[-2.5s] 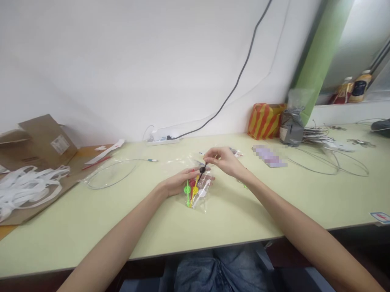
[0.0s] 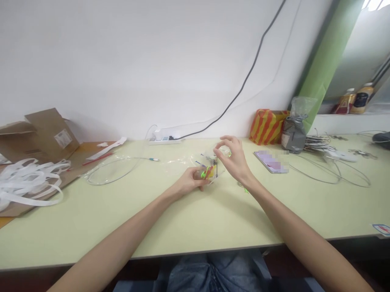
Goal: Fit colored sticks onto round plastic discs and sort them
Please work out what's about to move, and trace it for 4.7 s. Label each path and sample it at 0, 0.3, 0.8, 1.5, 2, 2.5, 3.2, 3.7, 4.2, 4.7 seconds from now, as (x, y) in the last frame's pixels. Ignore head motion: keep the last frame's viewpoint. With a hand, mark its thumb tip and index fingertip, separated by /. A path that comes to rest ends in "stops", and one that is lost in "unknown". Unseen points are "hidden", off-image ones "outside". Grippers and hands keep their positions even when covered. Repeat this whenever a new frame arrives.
clear plastic bag of colored pieces: (208, 174) (207, 170) (208, 173) (207, 174) (185, 161) (198, 176) (203, 184) (203, 183) (204, 175) (205, 182)
black disc with stick: (216, 162) (216, 160) (212, 164) (210, 167) (203, 169) (195, 171) (203, 176) (203, 175) (203, 170) (204, 178)
blue disc with stick: hidden hidden hidden hidden (203, 167) (219, 146) (214, 164) (212, 173) (211, 173) (211, 182)
left hand: (213, 182)/(213, 175) (213, 180)/(211, 173) (214, 182)/(213, 175) (211, 180)/(211, 172) (194, 159)/(192, 153) (203, 177)/(207, 170) (207, 188)/(213, 173) (208, 184)/(214, 170) (203, 177)/(210, 165) (204, 171)/(209, 163)
right hand: (217, 150)/(217, 151) (220, 146)/(219, 152) (211, 157)/(212, 157) (214, 153)/(211, 158) (208, 171)/(209, 172) (227, 144)/(226, 149) (216, 151)/(216, 158) (215, 159)/(213, 168) (215, 149)/(216, 155) (210, 155)/(209, 149)

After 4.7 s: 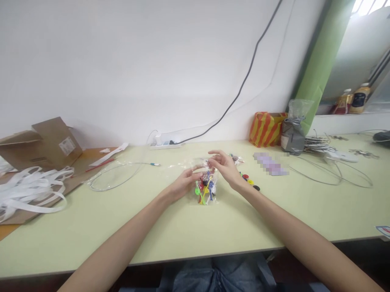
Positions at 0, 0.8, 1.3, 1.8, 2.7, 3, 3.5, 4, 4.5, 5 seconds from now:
clear plastic bag of colored pieces: (205, 187) (199, 190) (200, 191) (199, 191) (181, 175) (188, 175) (205, 166) (216, 157) (211, 158) (213, 158)
blue disc with stick: (211, 186) (205, 188) (207, 189) (206, 190) (186, 173) (193, 173) hidden hidden hidden hidden
left hand: (204, 175)/(209, 167) (190, 163)/(188, 169) (201, 169)/(198, 165) (200, 168)/(201, 172) (178, 156)/(177, 159) (180, 156)/(181, 161) (186, 170)/(186, 160) (187, 175)/(188, 169) (191, 175)/(189, 172) (186, 170)/(186, 165)
right hand: (209, 160)/(209, 153) (214, 165)/(210, 170) (203, 168)/(205, 171) (203, 169)/(205, 173) (202, 167)/(199, 161) (191, 183)/(198, 159) (207, 167)/(210, 159) (218, 157)/(221, 152) (214, 155)/(217, 155) (218, 158)/(215, 151)

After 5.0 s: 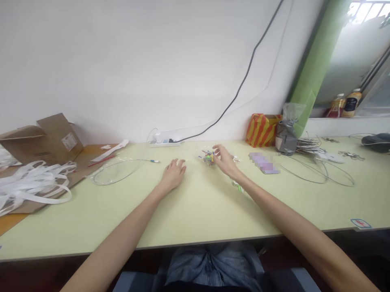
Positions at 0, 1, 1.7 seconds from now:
empty clear plastic bag: (182, 164) (198, 174) (196, 187)
left hand: (184, 167)/(184, 162) (205, 185)/(197, 163) (205, 177)/(205, 182)
right hand: (214, 157)/(212, 149) (203, 178)/(202, 169) (205, 166)/(204, 172)

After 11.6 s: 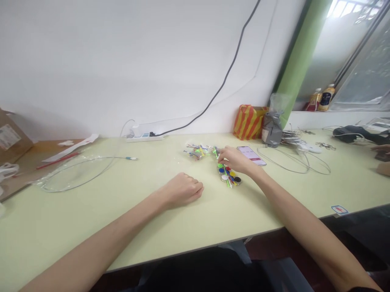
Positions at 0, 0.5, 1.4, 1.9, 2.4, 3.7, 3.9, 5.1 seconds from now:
green plastic disc: hidden (205, 172) (205, 173) (205, 174) (204, 175) (204, 175) (204, 175) (202, 181)
green plastic stick: hidden hidden hidden hidden hidden (223, 168) (223, 168) (197, 173)
left hand: (201, 188)/(193, 194) (195, 177)/(187, 186) (197, 180)/(207, 180) (197, 180)/(203, 185) (197, 180)/(205, 181) (194, 181)/(207, 175) (194, 181)/(207, 176) (195, 174)/(196, 178)
right hand: (221, 162)/(220, 166) (207, 167)/(205, 168) (224, 166)/(222, 168) (224, 165)/(222, 168) (224, 166)/(223, 170) (234, 160)/(227, 161) (233, 158)/(228, 160) (208, 168)/(206, 173)

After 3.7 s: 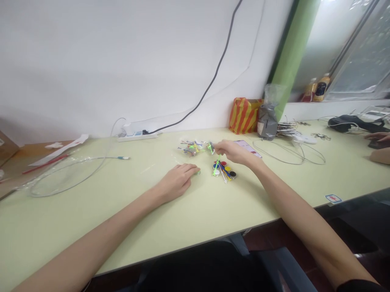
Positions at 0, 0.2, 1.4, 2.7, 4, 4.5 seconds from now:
green plastic stick: (217, 165) (217, 165) (190, 170) (194, 175) stops
left hand: (188, 179)/(202, 172) (188, 178)/(201, 172) (189, 171)/(190, 175) (189, 172)/(180, 181) (189, 175)/(182, 186) (188, 174)/(184, 183)
right hand: (229, 155)/(222, 157) (228, 153)/(222, 156) (202, 164)/(200, 170) (197, 177)/(212, 177) (199, 176)/(211, 181) (197, 176)/(209, 182)

